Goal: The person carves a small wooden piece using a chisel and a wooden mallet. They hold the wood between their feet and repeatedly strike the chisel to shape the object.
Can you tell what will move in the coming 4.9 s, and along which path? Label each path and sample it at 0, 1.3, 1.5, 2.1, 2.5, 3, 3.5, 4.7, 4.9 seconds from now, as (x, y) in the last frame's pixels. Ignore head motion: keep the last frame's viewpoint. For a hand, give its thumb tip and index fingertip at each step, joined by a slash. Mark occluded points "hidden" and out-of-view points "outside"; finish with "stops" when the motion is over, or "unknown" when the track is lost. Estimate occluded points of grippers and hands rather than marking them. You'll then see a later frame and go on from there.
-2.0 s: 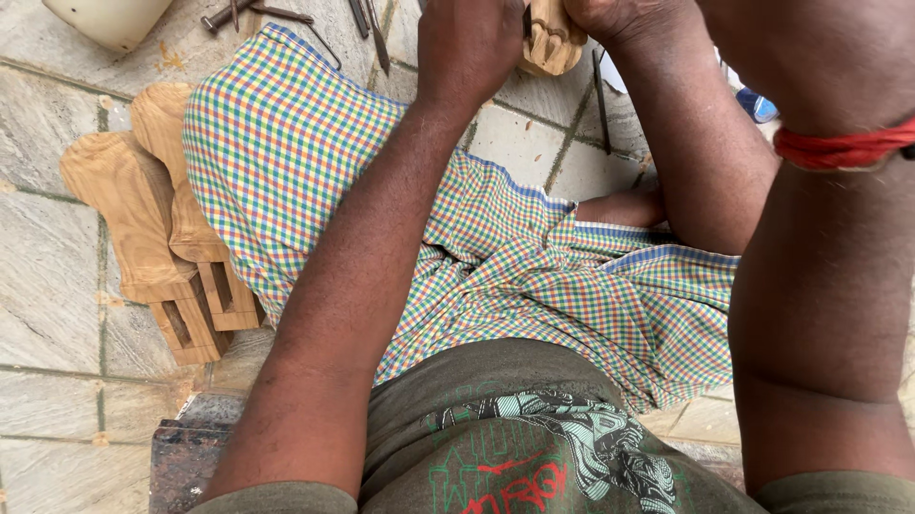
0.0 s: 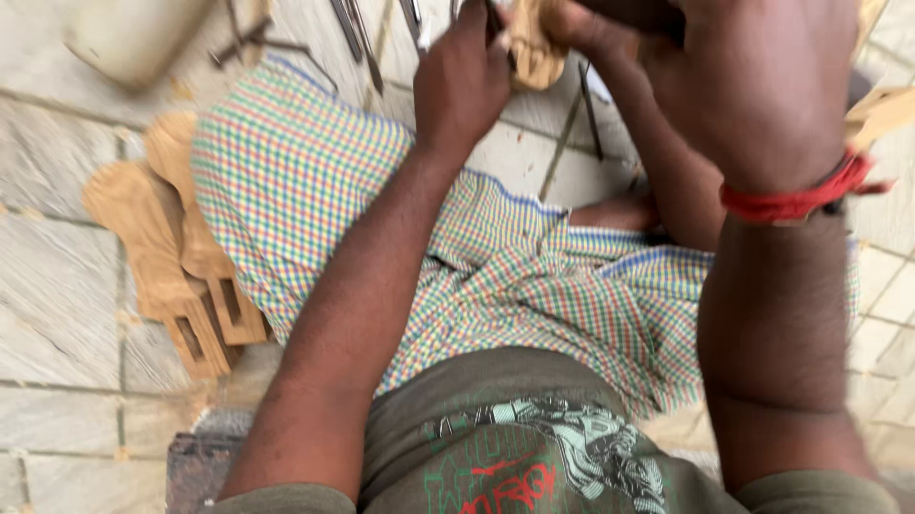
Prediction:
dark wooden mallet: (643, 14) (820, 119) (809, 122) (809, 125) (809, 148) (807, 154) (796, 148) (777, 125) (780, 135)
thin metal chisel: (495, 17) outside outside outside outside outside hidden (414, 30) (418, 34)
notched wooden block: hidden outside outside outside outside outside (529, 41) (471, 20) (471, 20)
flat silver chisel: hidden (488, 1) outside outside outside outside stops
bunch of dark metal chisels: (357, 36) (357, 36) (357, 36) (366, 30) (295, 26) stops
left hand: (497, 37)/(492, 18) outside outside outside outside outside (514, 117)/(433, 90) (454, 46)/(444, 29) (466, 45)/(453, 23)
right hand: (631, 46)/(685, 13) (804, 143)/(801, 118) (800, 144)/(798, 120) (795, 147)/(792, 125) (795, 176)/(798, 130) (797, 180)/(798, 130) (790, 155)/(788, 131) (773, 136)/(778, 88) (770, 153)/(775, 111)

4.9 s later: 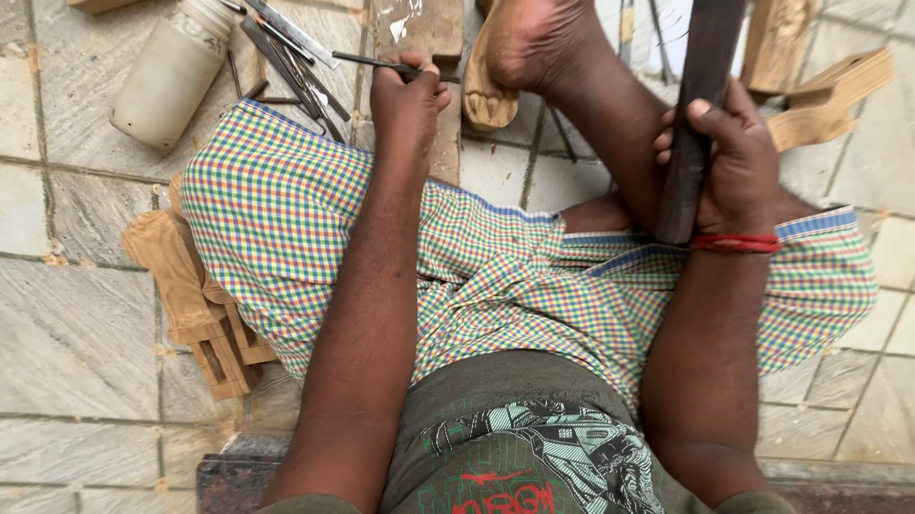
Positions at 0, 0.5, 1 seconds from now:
dark wooden mallet: (703, 89) (786, 86) (629, 84)
thin metal chisel: (396, 67) (400, 60) (433, 83)
left hand: (435, 69)/(423, 56) (435, 70)/(424, 53) (448, 96)/(438, 80)
right hand: (696, 104)/(697, 72) (762, 130)/(778, 81) (608, 114)/(637, 59)

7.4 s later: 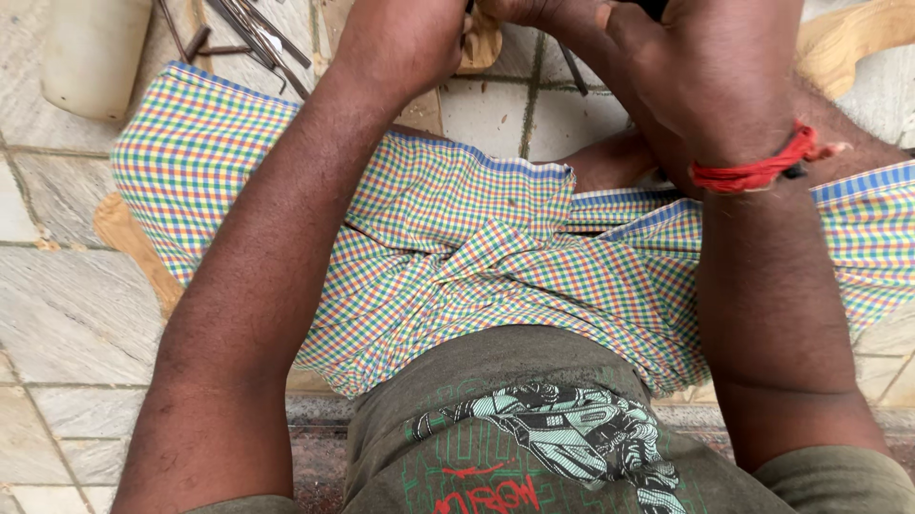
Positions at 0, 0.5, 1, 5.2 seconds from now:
dark wooden mallet: (646, 7) (655, 9) (693, 12) hidden
left hand: (457, 27)/(452, 4) (453, 34)/(453, 5) (417, 26)/(418, 13) outside
right hand: (568, 25)/(603, 19) (642, 17)/(646, 7) (655, 44)/(669, 12) unknown

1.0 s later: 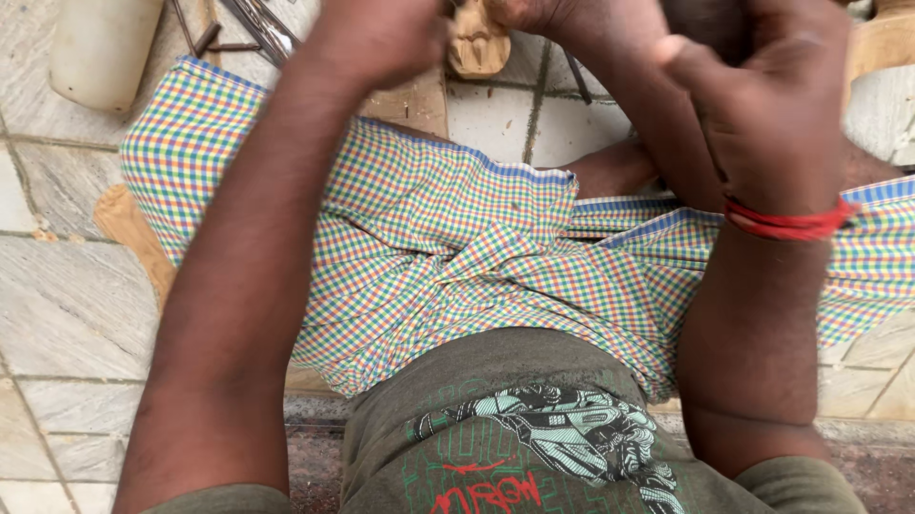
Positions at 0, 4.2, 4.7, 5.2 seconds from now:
dark wooden mallet: (708, 29) hidden hidden outside
thin metal chisel: hidden (467, 6) (466, 2) outside
left hand: (435, 30)/(437, 18) outside (456, 1)/outside (453, 3)/outside

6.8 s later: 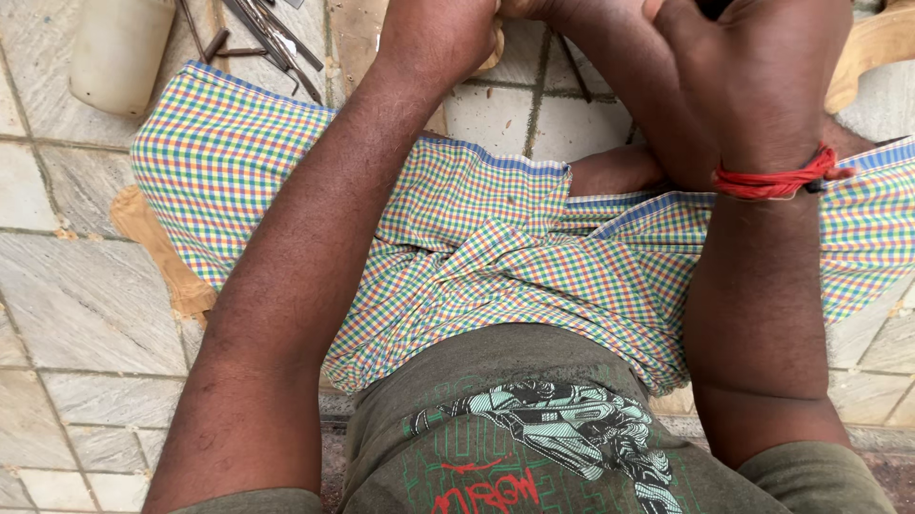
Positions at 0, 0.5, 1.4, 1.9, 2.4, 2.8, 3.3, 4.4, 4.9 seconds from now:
dark wooden mallet: (708, 7) (689, 13) hidden hidden hidden outside outside outside outside
thin metal chisel: hidden hidden hidden outside outside (386, 12) outside hidden outside
carved wooden paw leg: (493, 47) (493, 47) (493, 47) (493, 47) (493, 47) (493, 47) (493, 47) outside (461, 102)
left hand: (481, 24)/(481, 9) (477, 23)/(485, 7) (460, 44)/outside outside (390, 27)/outside (405, 37)/(358, 1) (426, 15)/(377, 6) outside (558, 3)/outside
right hand: (674, 21)/(680, 10) (675, 19)/(687, 13) outside unknown

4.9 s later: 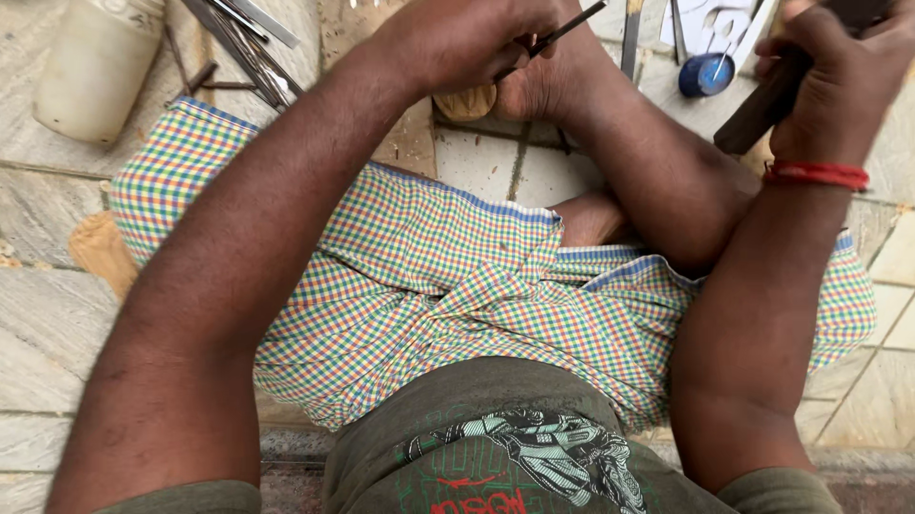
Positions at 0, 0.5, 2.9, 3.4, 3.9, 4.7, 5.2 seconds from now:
dark wooden mallet: (815, 60) (745, 98) (681, 48) hidden hidden hidden hidden
thin metal chisel: (550, 37) (551, 45) hidden hidden hidden (494, 60) (494, 61)
left hand: (526, 54)/(552, 32) (545, 39)/(534, 34) unknown
right hand: (795, 19)/(824, 3) (692, 127)/(750, 87) (646, 63)/(663, 52) unknown

